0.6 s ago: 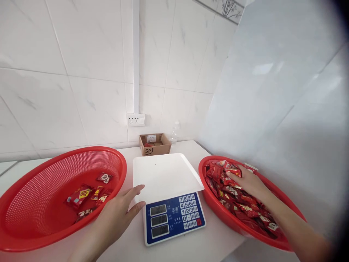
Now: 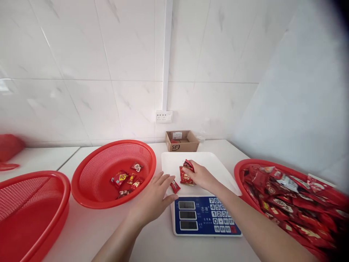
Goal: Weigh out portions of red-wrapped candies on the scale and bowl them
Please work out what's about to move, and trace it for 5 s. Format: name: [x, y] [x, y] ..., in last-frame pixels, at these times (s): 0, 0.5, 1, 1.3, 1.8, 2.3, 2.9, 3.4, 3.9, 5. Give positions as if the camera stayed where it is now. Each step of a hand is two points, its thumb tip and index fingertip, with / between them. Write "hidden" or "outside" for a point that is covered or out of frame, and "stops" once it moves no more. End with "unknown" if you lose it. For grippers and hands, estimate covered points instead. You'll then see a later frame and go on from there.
red and gold candy packet: [186, 177] [185, 181] [182, 185] stops
dark red candy packet: [189, 165] [193, 168] [191, 170] [187, 166] [173, 174] stops
left hand: [176, 195]/[176, 178] [175, 196]/[176, 181] [169, 190]/[176, 184] [176, 195]/[180, 183] [174, 196]/[178, 184] [178, 197]/[180, 183] [176, 194]/[177, 181] [177, 189]/[176, 174] stops
right hand: [184, 167]/[186, 168] [186, 168]/[186, 168] [187, 170]/[187, 171] [184, 162]/[185, 169] [179, 172]/[173, 175] [183, 182]/[177, 179] [183, 187]/[177, 183] [274, 214]/[265, 202] unknown

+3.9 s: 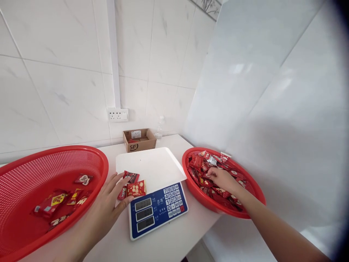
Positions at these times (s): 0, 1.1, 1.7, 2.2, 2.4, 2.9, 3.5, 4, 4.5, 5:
red candy packet with gold print: hidden hidden hidden hidden hidden hidden hidden [215, 182] [182, 164] [138, 184]
small red and yellow candy: hidden hidden hidden [209, 178] [214, 170] [209, 156] [211, 175] [216, 176] [188, 152] [148, 166]
left hand: [131, 194]/[129, 179] [130, 195]/[129, 179] [129, 194]/[128, 179] [130, 195]/[128, 178] [129, 194]/[128, 178] [128, 198]/[128, 179] [129, 196]/[128, 179] [129, 197]/[128, 180] [128, 199]/[129, 180] [130, 205]/[131, 183]

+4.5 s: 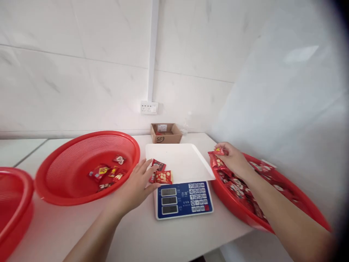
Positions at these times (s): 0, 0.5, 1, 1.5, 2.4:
red candy packet with gold print: [216, 161] [169, 172] stops
small red and yellow candy: [221, 151] [174, 158] [162, 166] [160, 167] [160, 167]
right hand: [215, 154]/[214, 149] [172, 161]/[169, 158] [170, 165]/[158, 169] [169, 162]/[157, 158] [168, 161]/[156, 157]

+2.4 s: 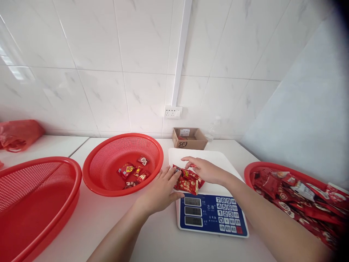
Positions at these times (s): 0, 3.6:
left hand: [184, 194]/[182, 172] [163, 168]/[164, 155]
right hand: [193, 167]/[180, 161] [273, 185]/[271, 183]

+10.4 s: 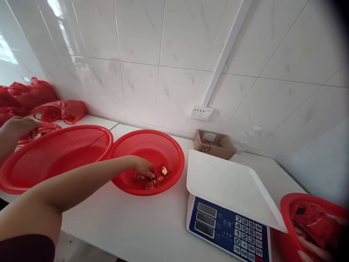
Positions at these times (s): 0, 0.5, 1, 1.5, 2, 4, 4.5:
red packet with cream stripes: hidden hidden hidden outside [291, 201] [215, 182] [215, 182]

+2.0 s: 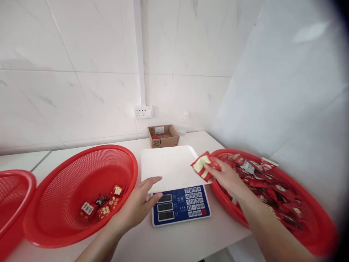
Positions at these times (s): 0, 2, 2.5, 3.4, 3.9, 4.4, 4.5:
red packet with cream stripes: [203, 167] [156, 180] stops
dark red candy packet: hidden hidden [264, 190] [167, 165] [172, 167] [167, 171] [167, 171]
red candy with white label: hidden hidden hidden [163, 177] [172, 181] stops
left hand: [160, 192]/[161, 179] [158, 198]/[162, 186] [151, 197]/[155, 185] [159, 197]/[160, 183] [152, 181]/[151, 170] [160, 188]/[159, 173] [162, 189]/[160, 174]
right hand: [205, 163]/[204, 161] [245, 209]/[235, 198] [261, 193]/[256, 187] [165, 164]/[169, 161] [172, 167]/[172, 163] stops

